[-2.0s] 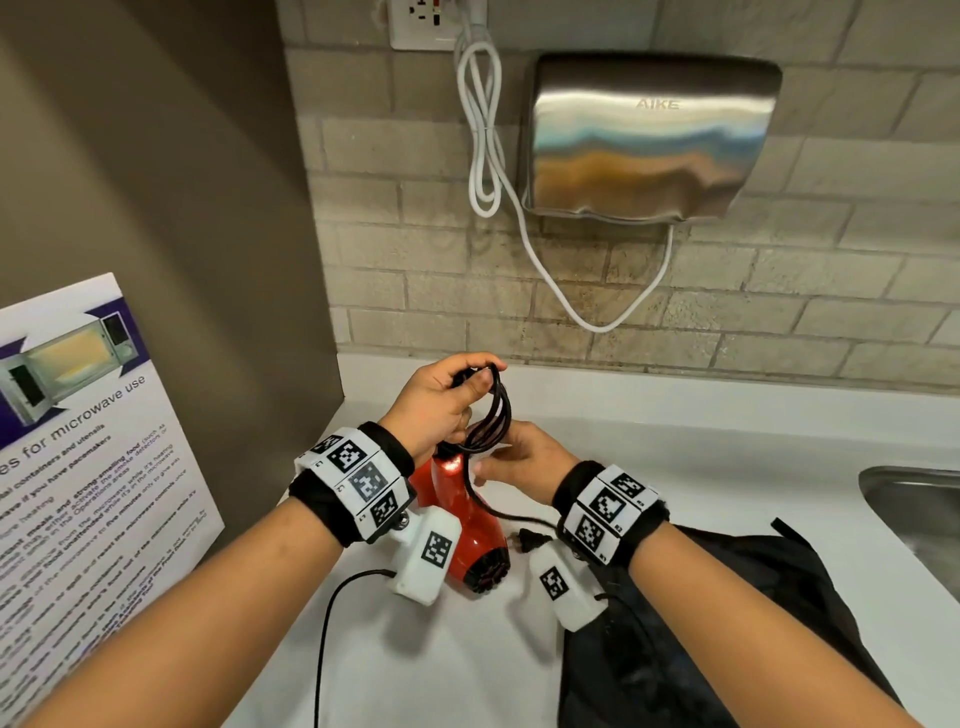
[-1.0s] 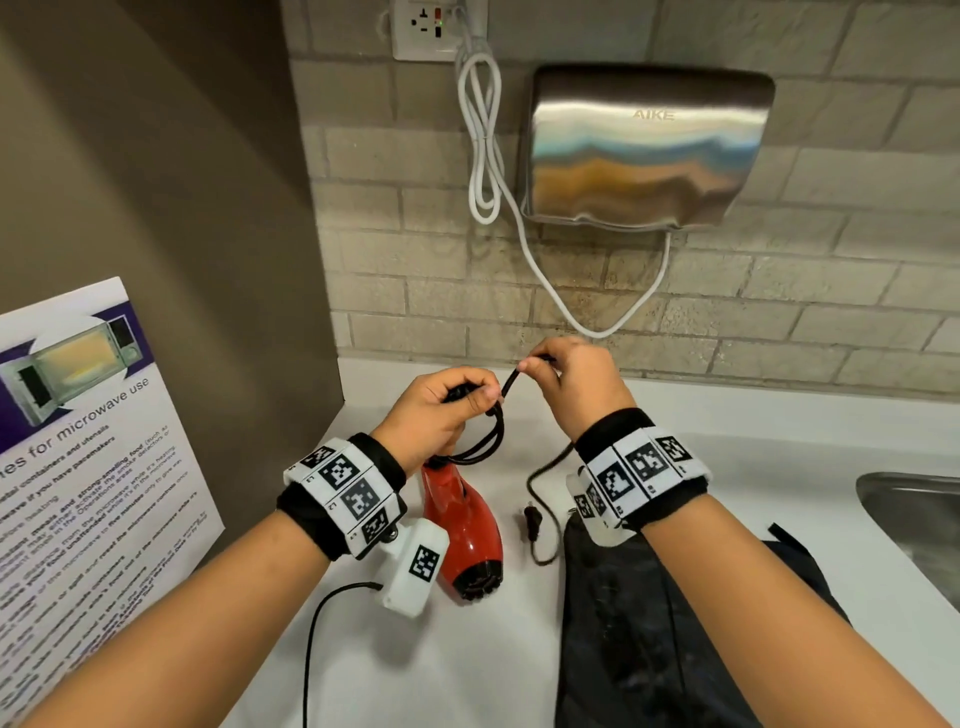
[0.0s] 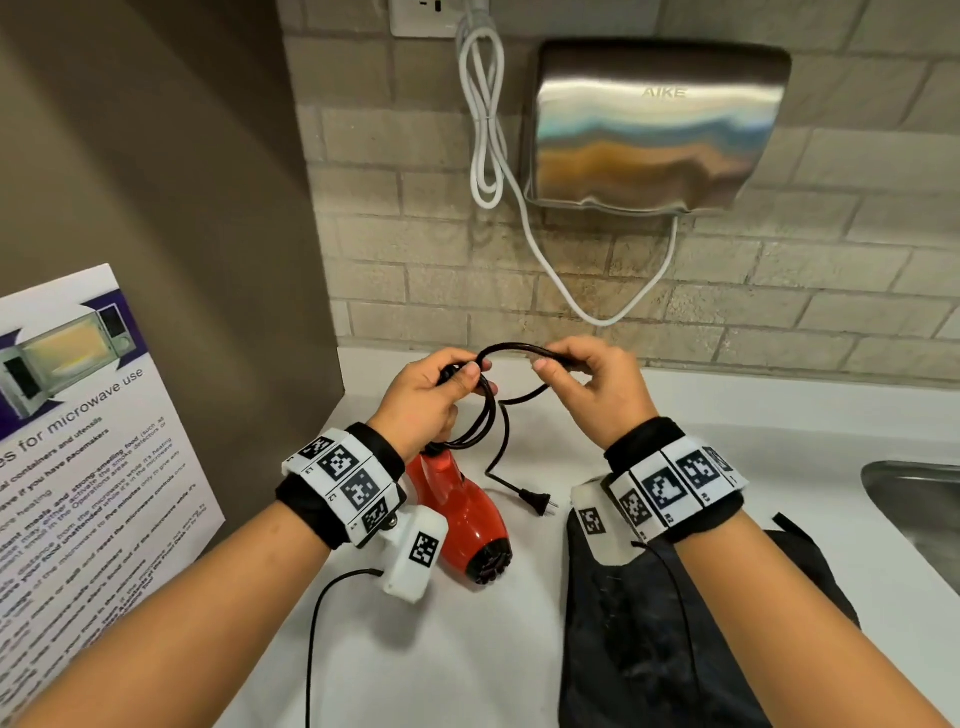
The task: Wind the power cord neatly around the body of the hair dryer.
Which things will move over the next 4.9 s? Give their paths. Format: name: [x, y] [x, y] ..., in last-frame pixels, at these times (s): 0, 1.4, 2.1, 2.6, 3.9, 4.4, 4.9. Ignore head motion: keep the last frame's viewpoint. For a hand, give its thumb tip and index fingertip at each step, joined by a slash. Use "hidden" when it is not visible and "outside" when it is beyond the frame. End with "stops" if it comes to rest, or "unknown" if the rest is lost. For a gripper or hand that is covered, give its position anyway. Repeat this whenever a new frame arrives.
red hair dryer: [465, 518] [476, 510] [477, 514] [483, 510] [468, 515] stops
black power cord with plug: [492, 396] [501, 390] [495, 395] [513, 405] [489, 405] [497, 403] [502, 403]
left hand: [472, 364]/[488, 366] [489, 345]/[500, 348] [512, 365]/[530, 359] [500, 342]/[523, 339] [469, 356]/[479, 366] [482, 354]/[496, 364] [494, 372]/[505, 370]
right hand: [532, 360]/[529, 361] [534, 378]/[543, 362] [507, 377]/[520, 321] [538, 418]/[536, 421] [570, 426]/[555, 426] [493, 421]/[484, 419] [528, 347]/[521, 346]

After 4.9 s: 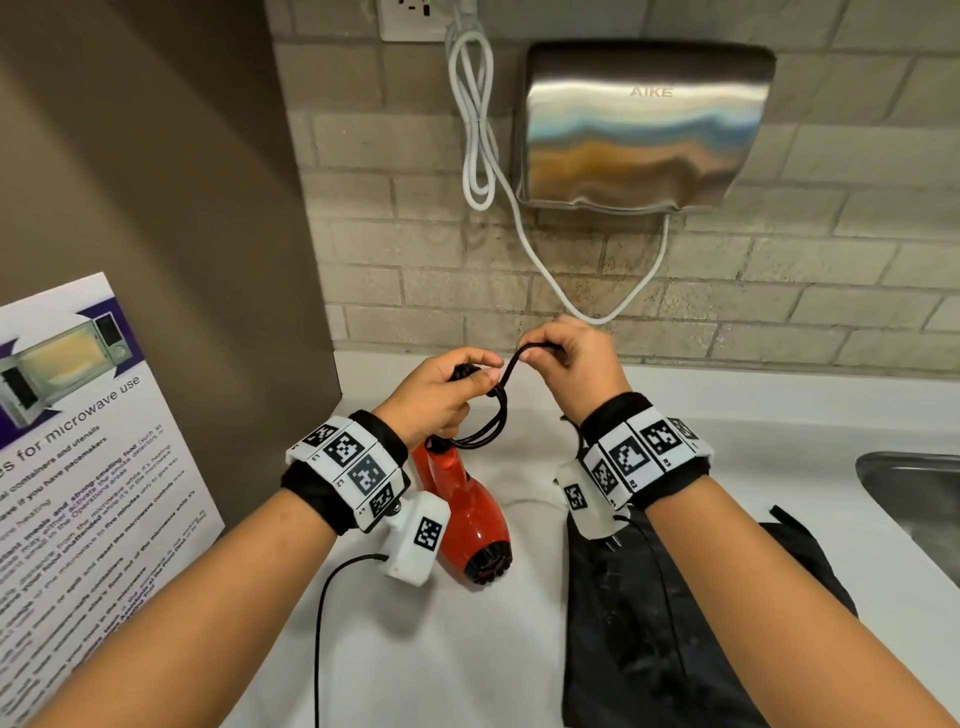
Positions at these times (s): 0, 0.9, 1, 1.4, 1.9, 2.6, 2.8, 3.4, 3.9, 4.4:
black power cord with plug: [498, 402] [495, 399] [497, 402] [494, 395] [504, 383] [508, 378] [510, 382] [489, 388] [509, 403] [510, 410]
left hand: [490, 372]/[501, 369] [481, 363]/[488, 365] [483, 365]/[490, 367] [473, 355]/[484, 361] [479, 346]/[493, 354] [489, 347]/[510, 351] [496, 353]/[514, 351] [458, 337]/[480, 335] [489, 345]/[509, 349] [491, 357]/[507, 370]
right hand: [523, 346]/[516, 345] [576, 525]/[578, 501] [585, 537]/[585, 507] [600, 485]/[585, 472] [535, 418]/[539, 402] [496, 384]/[525, 376] [500, 388]/[509, 357] [582, 465]/[587, 493] [522, 457]/[502, 415] [561, 420]/[527, 412]

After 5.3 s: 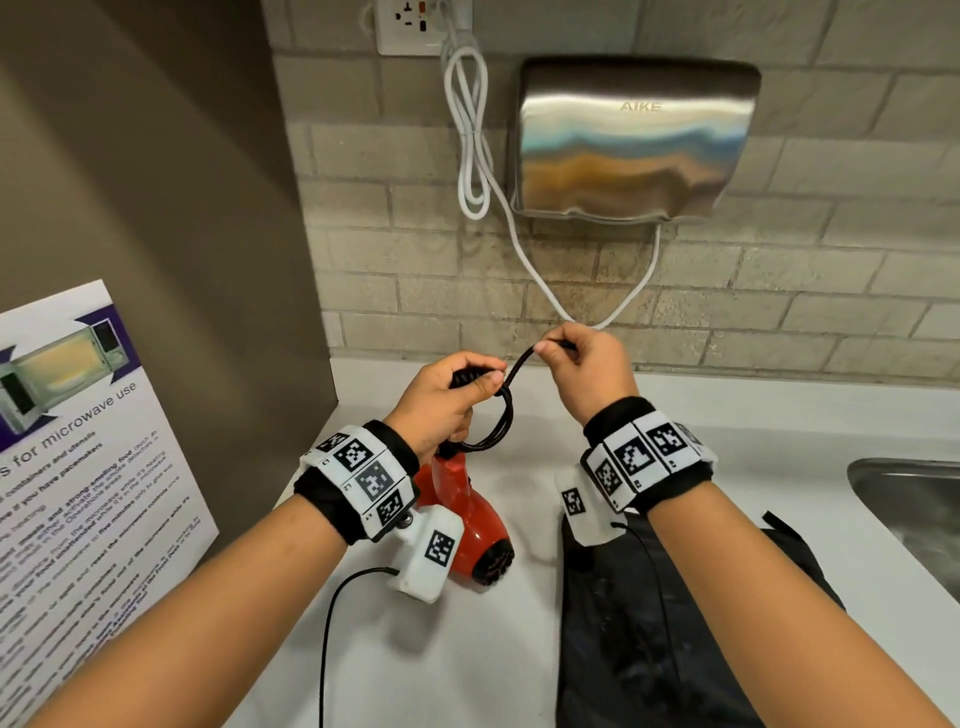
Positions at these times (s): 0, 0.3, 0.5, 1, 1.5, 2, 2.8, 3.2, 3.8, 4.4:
black power cord with plug: [504, 404] [510, 405] [514, 408] [499, 402] [503, 414] [497, 400] [498, 405] [499, 407] [493, 421] [490, 422]
left hand: [496, 376]/[505, 369] [502, 384]/[512, 370] [506, 394]/[518, 371] [488, 378]/[499, 375] [494, 383]/[501, 379] [482, 367]/[494, 363] [486, 361]/[503, 362] [486, 366]/[496, 347] [473, 363]/[490, 365] [488, 377]/[495, 385]
right hand: [537, 339]/[534, 347] [536, 326]/[532, 335] [526, 323]/[523, 331] [541, 365]/[544, 380] [522, 499]/[538, 471] [547, 490]/[535, 489] [487, 414]/[502, 399] [492, 407]/[479, 375] [570, 492]/[558, 469] [528, 398]/[516, 413]

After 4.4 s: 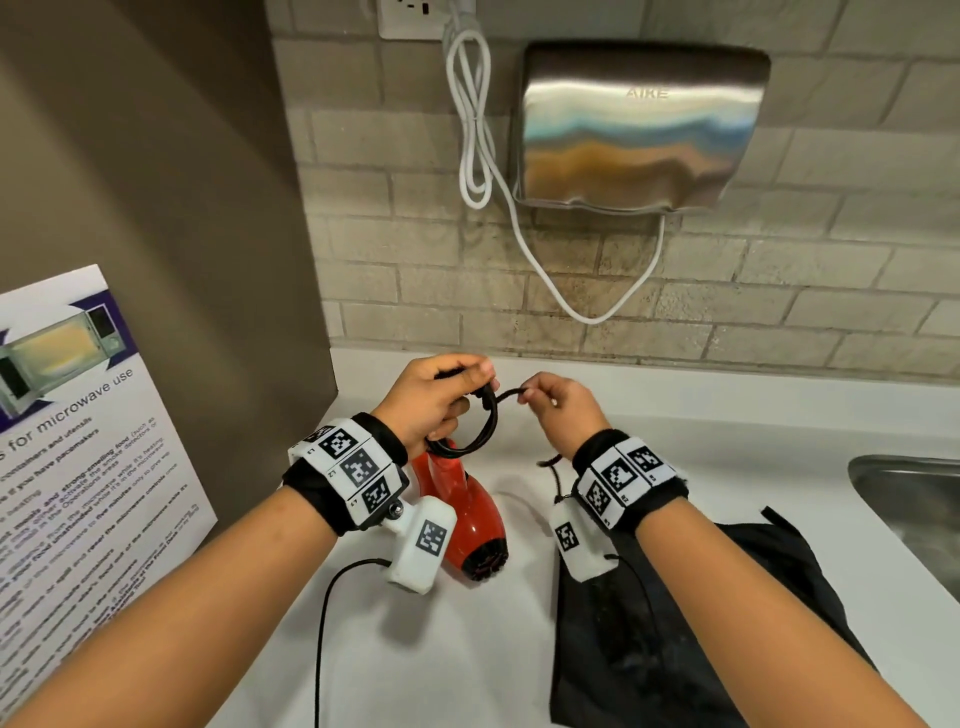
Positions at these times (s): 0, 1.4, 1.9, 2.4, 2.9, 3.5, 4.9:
black power cord with plug: [489, 413] [503, 402] [474, 391] [480, 388] [485, 378] [508, 390] [499, 408]
left hand: [486, 367]/[493, 376] [504, 400]/[518, 375] [462, 366]/[463, 352] [465, 359]/[466, 348] [471, 352]/[474, 343] [494, 364]/[508, 350] [491, 370]/[497, 373]
right hand: [527, 389]/[515, 404] [527, 297]/[507, 298] [526, 443]/[526, 448] [561, 494]/[555, 502] [545, 388]/[566, 374] [478, 374]/[489, 368] [544, 362]/[528, 371]

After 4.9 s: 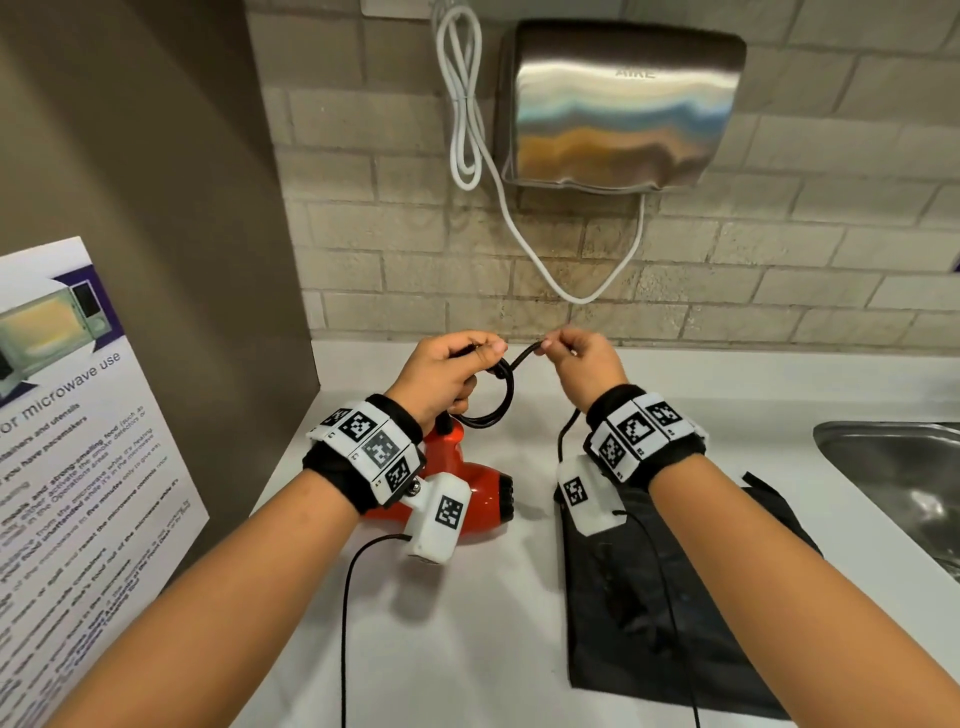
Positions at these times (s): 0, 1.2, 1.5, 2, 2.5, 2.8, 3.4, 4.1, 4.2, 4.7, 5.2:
black power cord with plug: [506, 383] [487, 373] [491, 372] [494, 366] [485, 364] [502, 371] [501, 392] [509, 398] [509, 392] [508, 389] [485, 374]
left hand: [498, 344]/[505, 346] [472, 340]/[477, 329] [469, 334]/[482, 326] [476, 331]/[491, 322] [476, 331]/[494, 324] [491, 348]/[506, 345] [472, 341]/[492, 346] [496, 345]/[506, 353] [500, 352]/[507, 351] [502, 370]/[514, 371] [465, 346]/[472, 335]
right hand: [546, 337]/[531, 347] [547, 480]/[549, 486] [568, 439]/[560, 440] [506, 372]/[515, 364] [477, 384]/[489, 376] [497, 386]/[489, 340] [575, 448]/[553, 442] [515, 391]/[512, 403] [526, 365]/[524, 373] [520, 316]/[510, 315] [543, 436]/[541, 449]

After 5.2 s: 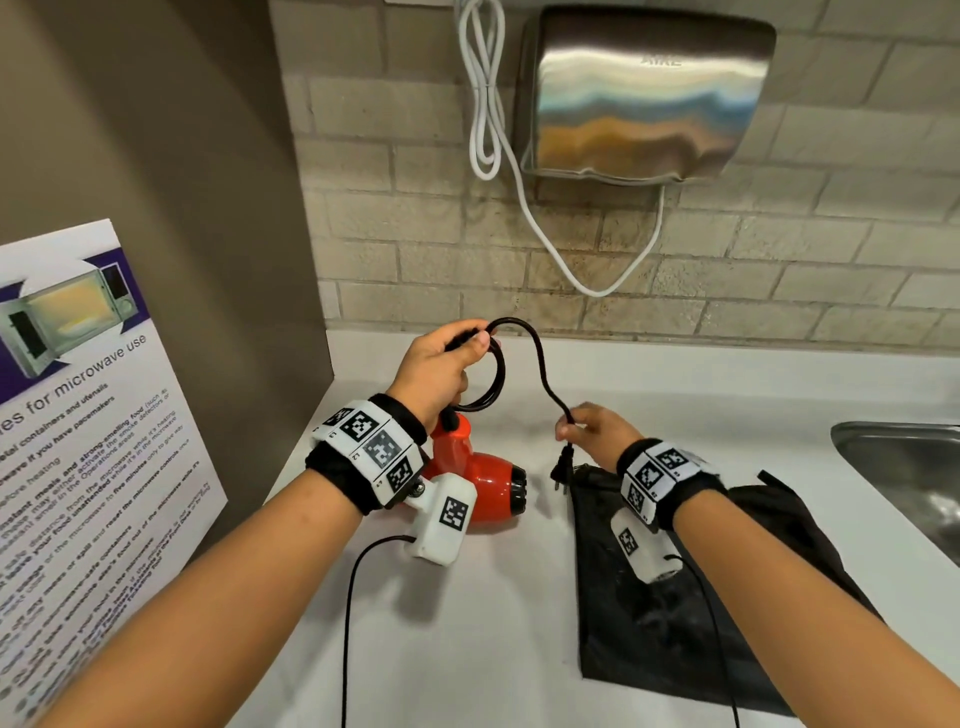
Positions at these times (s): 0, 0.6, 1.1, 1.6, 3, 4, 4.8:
black power cord with plug: [501, 365] [497, 352] [502, 347] [521, 361] [523, 379] [495, 361] [501, 349]
left hand: [483, 336]/[490, 325] [473, 329]/[481, 322] [487, 324]/[500, 325] [504, 345]/[520, 332] [514, 361]/[523, 352] [470, 330]/[484, 326] [485, 323]/[503, 323]
right hand: [558, 428]/[556, 441] [568, 370]/[570, 358] [505, 370]/[518, 364] [520, 366]/[505, 318] [571, 289]/[562, 310] [538, 357]/[539, 366] [506, 373]/[511, 361]

